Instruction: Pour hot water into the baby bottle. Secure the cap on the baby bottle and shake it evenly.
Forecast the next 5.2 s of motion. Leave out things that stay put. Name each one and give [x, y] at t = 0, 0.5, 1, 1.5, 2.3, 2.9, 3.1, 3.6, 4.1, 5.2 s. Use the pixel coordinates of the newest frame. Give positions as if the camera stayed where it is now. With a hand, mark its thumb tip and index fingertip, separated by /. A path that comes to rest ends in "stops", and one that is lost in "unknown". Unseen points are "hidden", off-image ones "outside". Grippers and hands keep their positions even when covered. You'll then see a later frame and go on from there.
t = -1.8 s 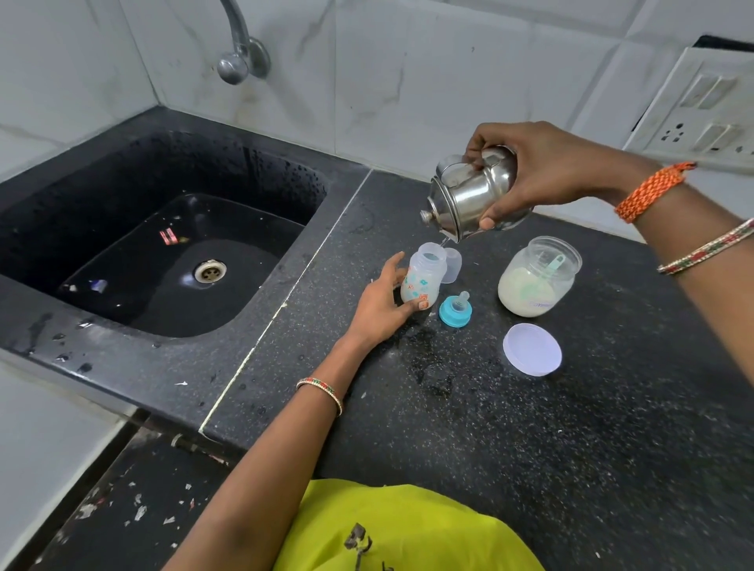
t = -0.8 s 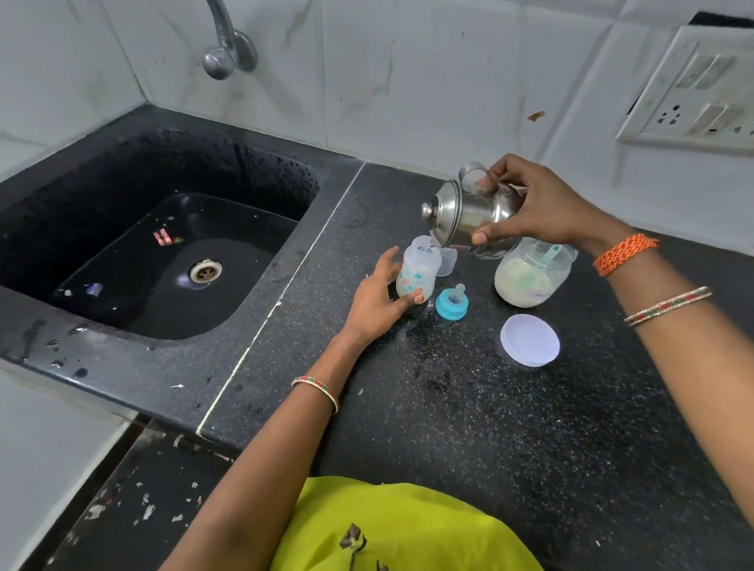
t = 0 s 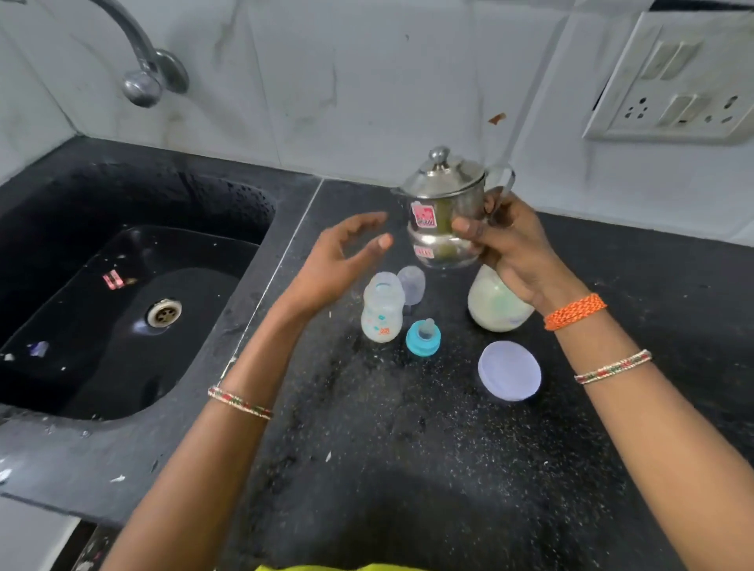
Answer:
small steel kettle: [444, 214] [434, 190] [429, 198] stops
teal bottle ring with nipple: [424, 338] [424, 338] [424, 338] [424, 338] [417, 339] [382, 283] [380, 286] [382, 288] [380, 285] [385, 290]
left hand: [389, 240]/[388, 216] [421, 193]/[416, 186] [398, 203]/[389, 182] [394, 300]/[366, 249] [397, 329]/[379, 287] [395, 332]/[375, 296] stops
right hand: [451, 233]/[471, 211] [439, 209]/[452, 184] [452, 194]/[471, 145] [425, 310]/[420, 286] [411, 365]/[412, 317] [395, 297]/[364, 279] [391, 302]/[369, 276] [391, 298]/[377, 268] [371, 308]/[360, 252] [355, 279]/[375, 240]

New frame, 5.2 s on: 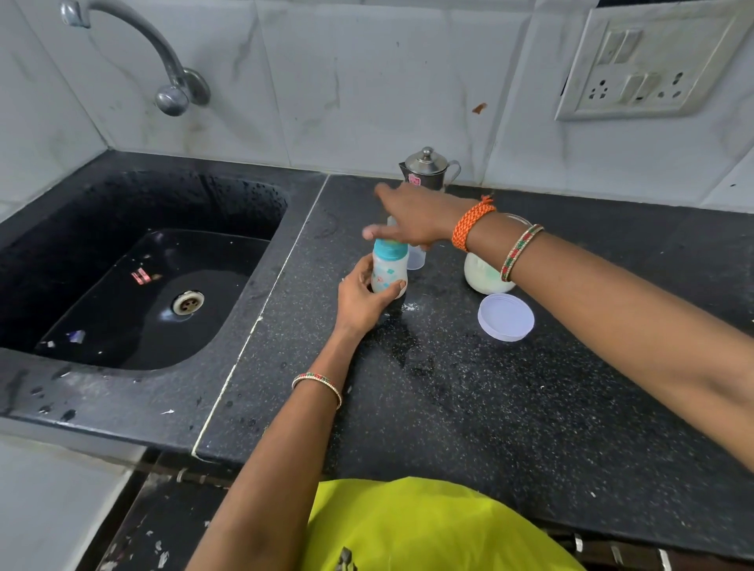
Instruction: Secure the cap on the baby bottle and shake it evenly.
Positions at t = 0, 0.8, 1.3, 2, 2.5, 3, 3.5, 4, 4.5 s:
printed baby bottle: [390, 272] [400, 268] [414, 200] [397, 233] [365, 245] [371, 258] [365, 267] [370, 261] [371, 262]
teal bottle ring with nipple: [391, 247] [395, 228] [434, 118] [403, 192] [367, 214] [369, 234] [373, 242] stops
clear bottle cap: [416, 258] [416, 258] hidden hidden [407, 248] [374, 193] [366, 222] stops
left hand: [401, 286]/[383, 258] [407, 273]/[400, 255] [420, 165]/[482, 184] [422, 235]/[406, 210] [383, 243]/[367, 232] [393, 260]/[370, 241] [389, 265]/[371, 246] [378, 258]/[381, 250] [387, 261]/[376, 246]
right hand: [365, 233]/[380, 204] [383, 211]/[400, 216] [414, 107]/[345, 119] [370, 196]/[388, 212] [407, 256]/[404, 234] [363, 199]/[375, 182] [355, 230]/[362, 216] [352, 231]/[365, 207] [354, 257]/[370, 208]

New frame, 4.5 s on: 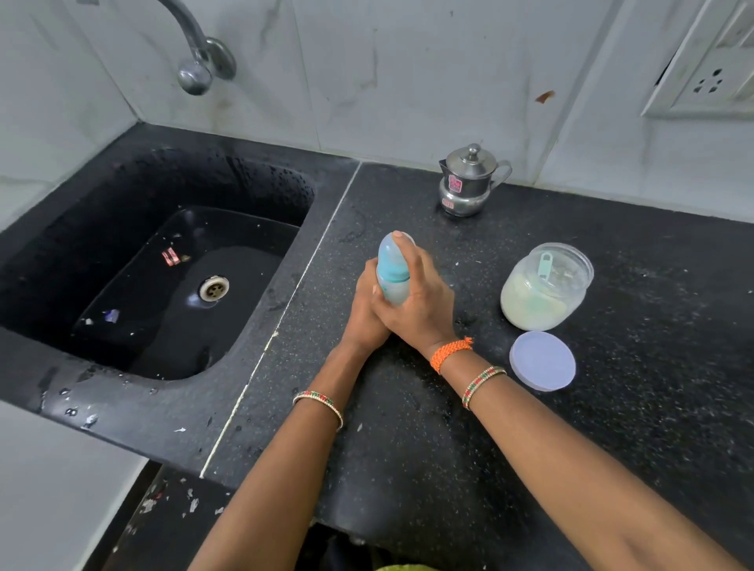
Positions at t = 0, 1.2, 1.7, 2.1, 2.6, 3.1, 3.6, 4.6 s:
printed baby bottle: [395, 291] [495, 284] [488, 267] [588, 167] [568, 191] [458, 256] [547, 222] [538, 206]
teal bottle ring with nipple: [394, 270] [535, 223] [519, 201] [671, 169] [644, 205] [464, 196] [627, 160] [622, 154]
clear bottle cap: [395, 251] [552, 169] [530, 157] [701, 170] [669, 208] [463, 160] [641, 126] [652, 128]
left hand: [413, 286]/[402, 269] [386, 201]/[409, 191] [417, 217]/[444, 221] [416, 224]/[446, 231] [434, 221]/[470, 240] [432, 232]/[444, 228] [404, 203]/[429, 189] [429, 218]/[447, 210]
right hand: [376, 283]/[398, 232] [507, 257]/[675, 108] [488, 238]/[593, 107] [579, 172]/[684, 137] [570, 199]/[649, 180] [464, 272]/[545, 171] [575, 209]/[572, 159] [575, 182]/[705, 122]

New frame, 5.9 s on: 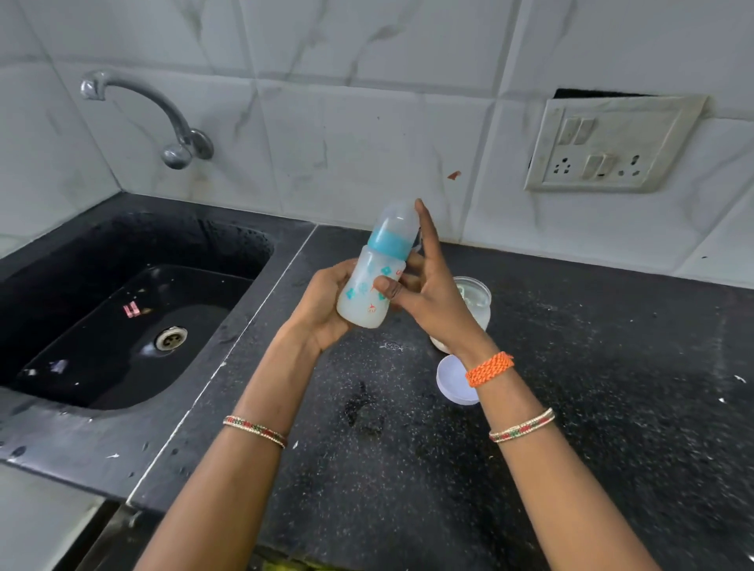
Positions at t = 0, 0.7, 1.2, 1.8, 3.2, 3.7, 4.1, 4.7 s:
printed baby bottle: [370, 290] [440, 237] [384, 315] [377, 322] [477, 168] [408, 256] [405, 244] [507, 165]
teal bottle ring with nipple: [390, 244] [498, 229] [399, 269] [387, 268] [533, 184] [455, 202] [446, 199] [575, 186]
clear bottle cap: [399, 220] [525, 227] [409, 243] [392, 244] [546, 185] [477, 173] [470, 174] [599, 195]
left hand: [364, 267]/[388, 266] [362, 272]/[382, 273] [363, 262]/[384, 266] [350, 261]/[368, 266] [339, 266]/[351, 263] [380, 260]/[415, 271] [371, 242]/[395, 244] [348, 237]/[361, 229]
right hand: [376, 284]/[422, 208] [433, 230]/[503, 223] [379, 307]/[409, 243] [371, 310]/[384, 250] [503, 171]/[496, 167] [418, 266]/[479, 162] [420, 254]/[494, 156] [525, 155]/[565, 173]

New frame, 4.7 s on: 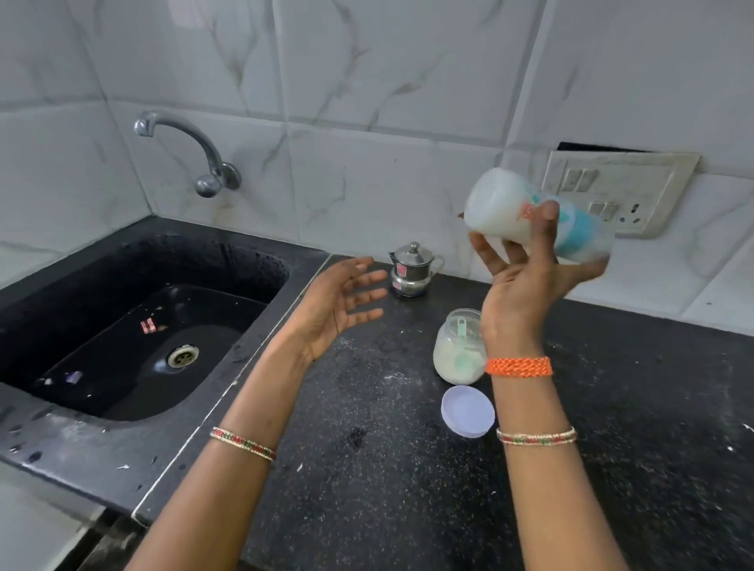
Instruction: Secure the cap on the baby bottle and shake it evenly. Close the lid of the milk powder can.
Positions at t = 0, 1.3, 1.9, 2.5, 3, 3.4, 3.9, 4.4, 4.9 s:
printed baby bottle: [511, 211] [447, 275] [367, 351] stops
teal bottle ring with nipple: [573, 232] [494, 249] [368, 325] [367, 331] stops
clear bottle cap: [595, 241] [512, 246] [369, 308] [368, 314] stops
lavender jar lid: [468, 411] [468, 411] [468, 411] [465, 415] [498, 320] [467, 316] stops
left hand: [364, 268]/[376, 261] [354, 287]/[368, 283] [327, 337]/[338, 333] [405, 381]/[403, 371] [483, 364]/[439, 313] [481, 359]/[451, 320] stops
right hand: [526, 204]/[564, 220] [477, 247]/[494, 240] [356, 350]/[363, 297] [437, 427]/[494, 401] [485, 344]/[494, 268] [459, 340]/[450, 287] [451, 312]/[472, 311] [452, 326]/[457, 316] [468, 353]/[463, 307]

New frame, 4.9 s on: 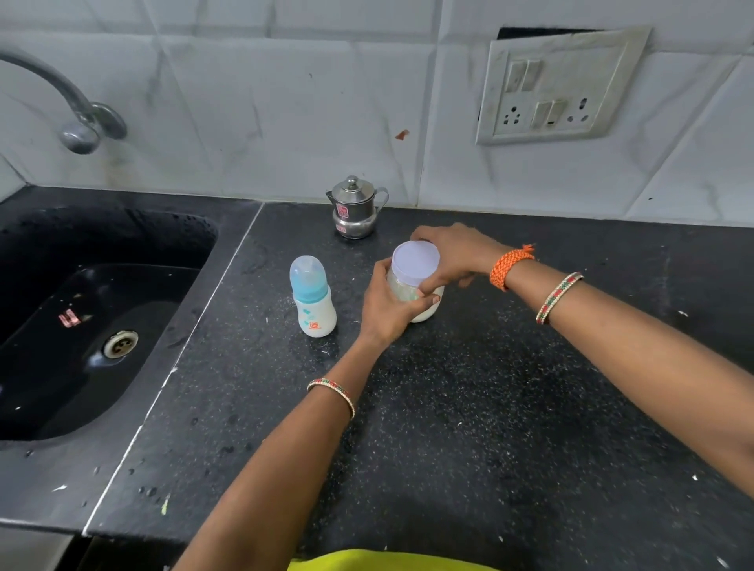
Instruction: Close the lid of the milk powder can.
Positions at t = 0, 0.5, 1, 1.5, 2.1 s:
printed baby bottle: [316, 314] [316, 314] [316, 314] [319, 310] [378, 292]
teal bottle ring with nipple: [310, 290] [310, 290] [310, 290] [314, 288] [378, 268]
clear bottle cap: [306, 271] [306, 271] [306, 271] [311, 272] [380, 251]
clear milk powder jar: [415, 290] [419, 217] [417, 212] stops
lavender jar lid: [416, 260] [426, 186] [415, 178] stops
left hand: [436, 298]/[399, 261] [402, 220]/[373, 176] [324, 206]/[335, 179] [297, 285]/[305, 282] [328, 282]/[340, 273]
right hand: [421, 293]/[411, 243] [407, 198]/[423, 172] [401, 191]/[421, 178] [306, 331]/[321, 270] [360, 298]/[377, 259]

